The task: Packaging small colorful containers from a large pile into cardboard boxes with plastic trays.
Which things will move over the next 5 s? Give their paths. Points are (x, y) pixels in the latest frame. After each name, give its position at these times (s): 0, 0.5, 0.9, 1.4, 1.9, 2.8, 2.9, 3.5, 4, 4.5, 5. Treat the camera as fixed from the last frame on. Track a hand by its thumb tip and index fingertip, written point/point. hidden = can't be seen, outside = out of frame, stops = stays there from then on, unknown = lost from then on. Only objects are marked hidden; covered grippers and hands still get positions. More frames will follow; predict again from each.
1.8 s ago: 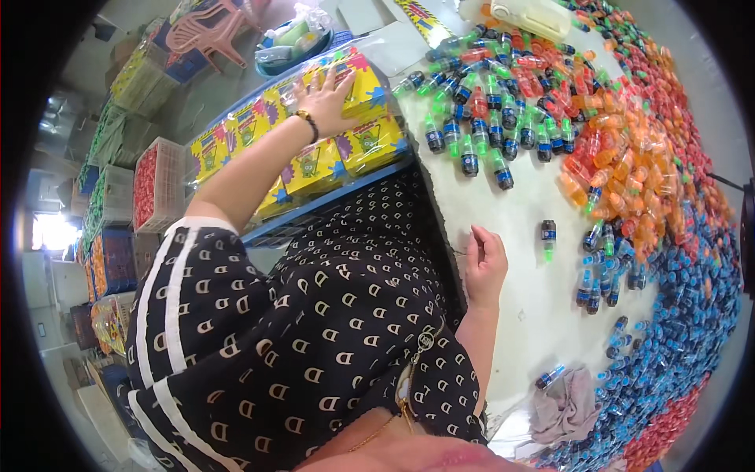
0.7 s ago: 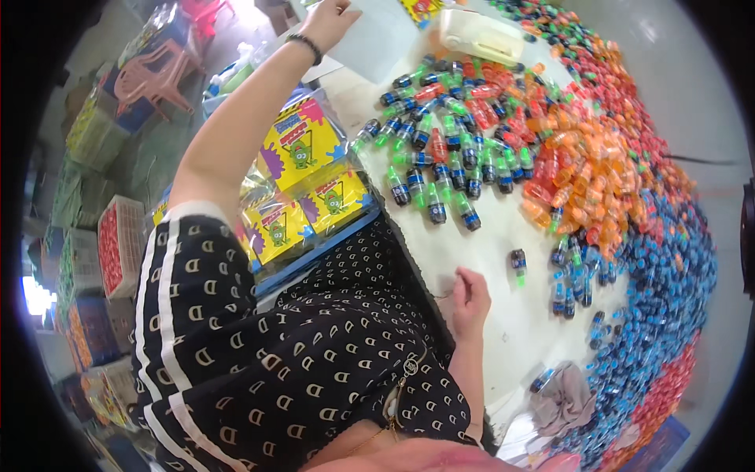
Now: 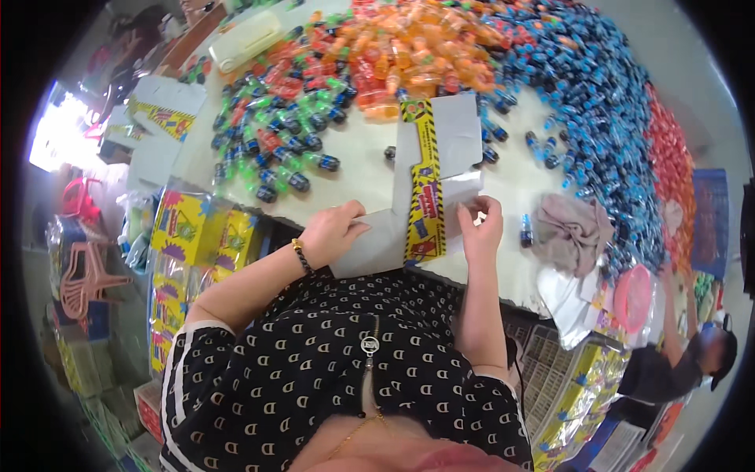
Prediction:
yellow printed cardboard box: (419, 189) (430, 198) (398, 235) (378, 241) (367, 247) (374, 237) (372, 240) (382, 236) stops
left hand: (367, 228)/(360, 216) (384, 184)/(377, 140) (358, 197)/(368, 182) (343, 228)/(341, 189) (341, 230)/(349, 198) (348, 211)/(356, 188) (343, 209)/(355, 189) (322, 169)/(320, 136) (326, 83)/(313, 63) (373, 103)/(372, 91) (382, 72)/(380, 78)
right hand: (459, 209)/(478, 201) (474, 224)/(487, 216) (393, 251)/(394, 236) (426, 232)/(435, 193) (385, 247)/(377, 205) (425, 239)/(434, 203) (407, 238)/(407, 203) (389, 158)/(384, 140) (365, 87)/(362, 69) (410, 118)/(400, 96) (466, 120)/(469, 109)

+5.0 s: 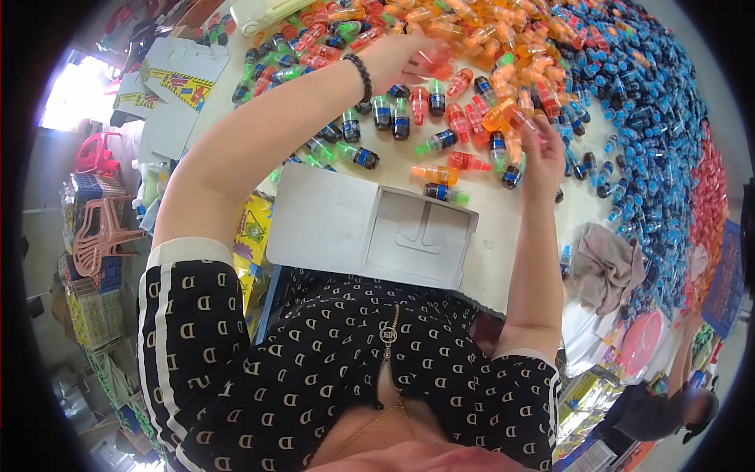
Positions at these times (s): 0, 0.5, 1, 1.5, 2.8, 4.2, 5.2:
yellow printed cardboard box: (410, 236) (410, 236) (410, 236) (410, 236) (411, 253) (395, 254) (395, 254)
bunch of red candy bottles: hidden hidden (429, 125) (397, 222) (384, 300) (365, 291) (365, 291)
bunch of red candy bottles: hidden (473, 162) (484, 129) (464, 109) (413, 306) stops
left hand: (440, 56)/(436, 61) (416, 116)/(427, 116) (442, 109)/(441, 99) (416, 223)/(417, 213) (365, 302)/(388, 290) (431, 103)/(441, 94) (393, 97)/(385, 100)
right hand: (529, 130)/(534, 117) (485, 175)/(495, 161) (488, 133)/(493, 125) (465, 128)/(459, 118) (414, 317)/(409, 288) (433, 150)/(422, 139) (542, 129)/(559, 125)

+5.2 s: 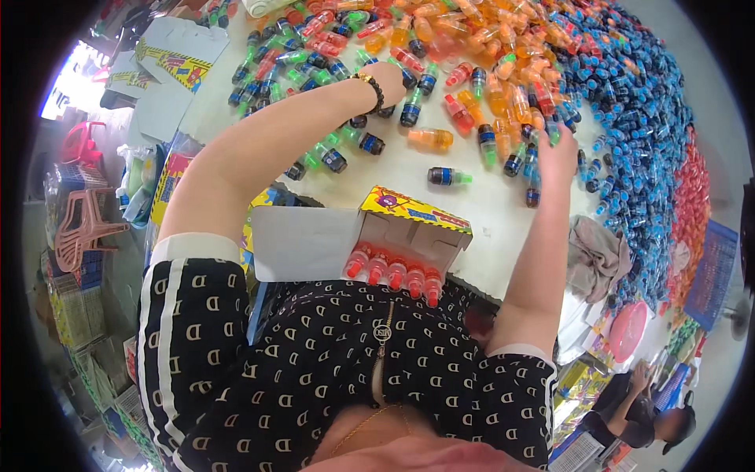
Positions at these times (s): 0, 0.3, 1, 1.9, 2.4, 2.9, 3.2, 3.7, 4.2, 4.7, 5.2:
red candy bottle: hidden hidden hidden hidden hidden (375, 279) (372, 255) (340, 241) (357, 263) (355, 260) hidden
bunch of green-capped dark bottles: hidden hidden (431, 125) (405, 260) (392, 260) (394, 261) (391, 263) (378, 260) (372, 260) (370, 258) (369, 249)
bunch of green-capped dark bottles: (552, 132) (558, 139) (458, 117) (427, 239) (415, 262) (420, 253) (412, 248) (430, 271) hidden hidden hidden
left hand: (397, 88)/(388, 90) (409, 91)/(403, 93) (425, 120)/(415, 117) (391, 265)/(398, 249) (370, 286)/(385, 279) (378, 284)/(387, 271) (381, 272)/(385, 253) (355, 251)/(362, 235) (369, 272)/(376, 246) (360, 271)/(372, 245) (358, 259)/(369, 234)
right hand: (538, 126)/(552, 124) (545, 128)/(556, 124) (439, 114)/(446, 107) (432, 273)/(421, 257) (422, 285)/(414, 270) (432, 275)/(427, 242) (410, 263)/(418, 209) (412, 281)/(406, 252) (386, 281)/(385, 260) (377, 265)/(381, 253) (379, 262)/(382, 251)

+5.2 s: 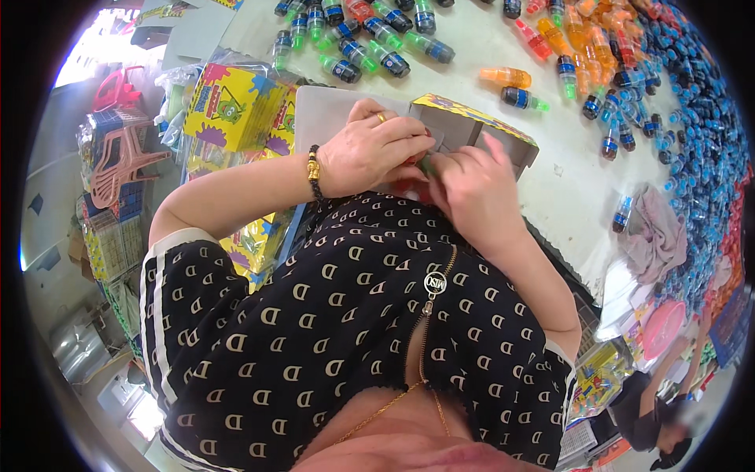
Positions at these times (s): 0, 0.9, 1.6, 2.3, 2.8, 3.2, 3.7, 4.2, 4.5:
bunch of green-capped dark bottles: (427, 163) (440, 180) stops
orange candy bottle: (506, 78) (506, 78) (511, 66) (552, 95) (580, 118) (564, 99) (532, 99) (483, 101) (423, 179)
blue-capped dark bottle: hidden hidden (591, 128) (586, 130) (582, 132) (570, 113) (572, 128) (511, 117) (442, 181)
bunch of blue-capped dark bottles: hidden hidden (619, 113) (604, 124) (623, 205) (612, 100) (603, 141) (551, 153) (489, 187)
left hand: (413, 174)/(428, 146) (475, 162)/(487, 142) (503, 66)/(499, 48) (597, 136)/(589, 119) (592, 141)/(590, 128) (582, 125)/(575, 115) (578, 132)/(562, 127) (512, 131)/(510, 110) (427, 181)/(448, 164)
right hand: (436, 181)/(441, 167) (510, 189)/(510, 158) (606, 109)/(626, 104) (601, 126)/(610, 113) (619, 207)/(633, 202) (615, 113)/(622, 99) (594, 140)/(590, 135) (536, 167)/(551, 133) (479, 192)/(485, 160)

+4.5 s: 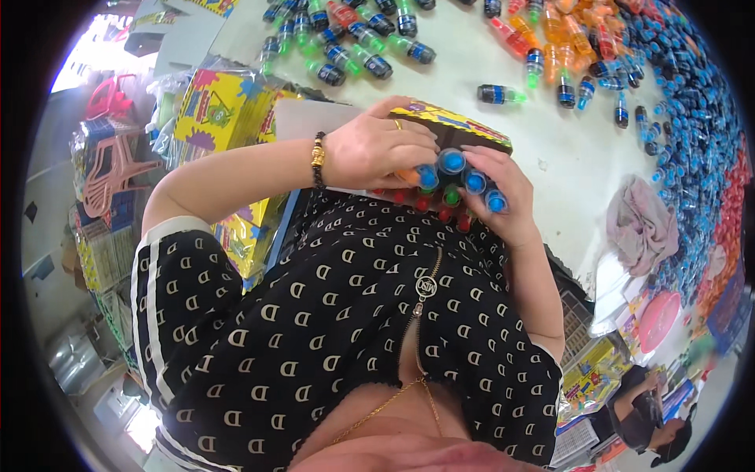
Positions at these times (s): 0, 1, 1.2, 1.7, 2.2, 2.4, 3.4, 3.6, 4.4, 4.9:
orange candy bottle: (407, 176) hidden hidden (388, 137) stops
blue-capped dark bottle: (426, 177) (419, 162) (418, 157) (414, 144) stops
bunch of blue-capped dark bottles: (474, 182) (460, 167) (459, 166) (467, 156) stops
pair of orange candy bottles: hidden hidden hidden hidden hidden hidden (476, 95) (483, 100) (490, 68) (497, 80)
left hand: (411, 178)/(431, 160) (422, 178)/(441, 150) (428, 168)/(449, 141) (513, 27)/(521, 23) (511, 32)/(514, 26) (536, 56)/(547, 53) (480, 104)/(481, 86) (491, 98)/(487, 94) (483, 51)/(490, 64) (488, 55)/(495, 90)
right hand: (464, 187)/(468, 154) (469, 187)/(474, 150) (483, 178)/(485, 143) (583, 44)/(593, 32) (600, 49)/(610, 48) (591, 74)/(589, 52) (555, 118)/(558, 102) (560, 75)/(565, 60) (543, 28)/(545, 8) (522, 92)/(526, 63)

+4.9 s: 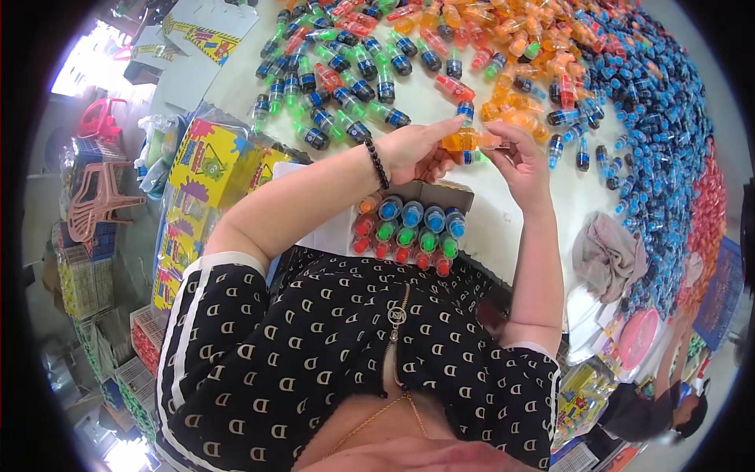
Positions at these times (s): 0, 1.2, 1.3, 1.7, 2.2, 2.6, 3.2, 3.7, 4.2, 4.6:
yellow printed cardboard box: (409, 221) (409, 221) (409, 221) (409, 221) (409, 221) (409, 221) (409, 216) (403, 208) (420, 199) (418, 209)
pair of orange candy bottles: (464, 143) (503, 120) (507, 112) (482, 100) (399, 121) (384, 156) (392, 176) (387, 169) hidden hidden
bunch of orange candy bottles: hidden (538, 111) (534, 99) (532, 99) (480, 109) (504, 136) (439, 181) (455, 184) stops
clear plastic bag: hidden hidden hidden hidden hidden hidden hidden (593, 317) (585, 313) (613, 280)
left hand: (456, 121)/(462, 152) (493, 134)/(495, 120) (492, 137)/(497, 127) (496, 105)/(486, 103) (419, 103)/(422, 104) (402, 161)/(410, 145) (400, 188)/(405, 165) (350, 141)/(350, 128) (414, 241)/(443, 200) (438, 220)/(457, 202)
right hand: (486, 153)/(489, 126) (529, 117)/(535, 97) (526, 98)/(539, 86) (523, 97)/(536, 87) (491, 116)/(472, 98) (491, 151)/(485, 114) (452, 183)/(443, 162) (531, 192)/(537, 170) (581, 303)/(584, 307) (629, 278)/(626, 273)

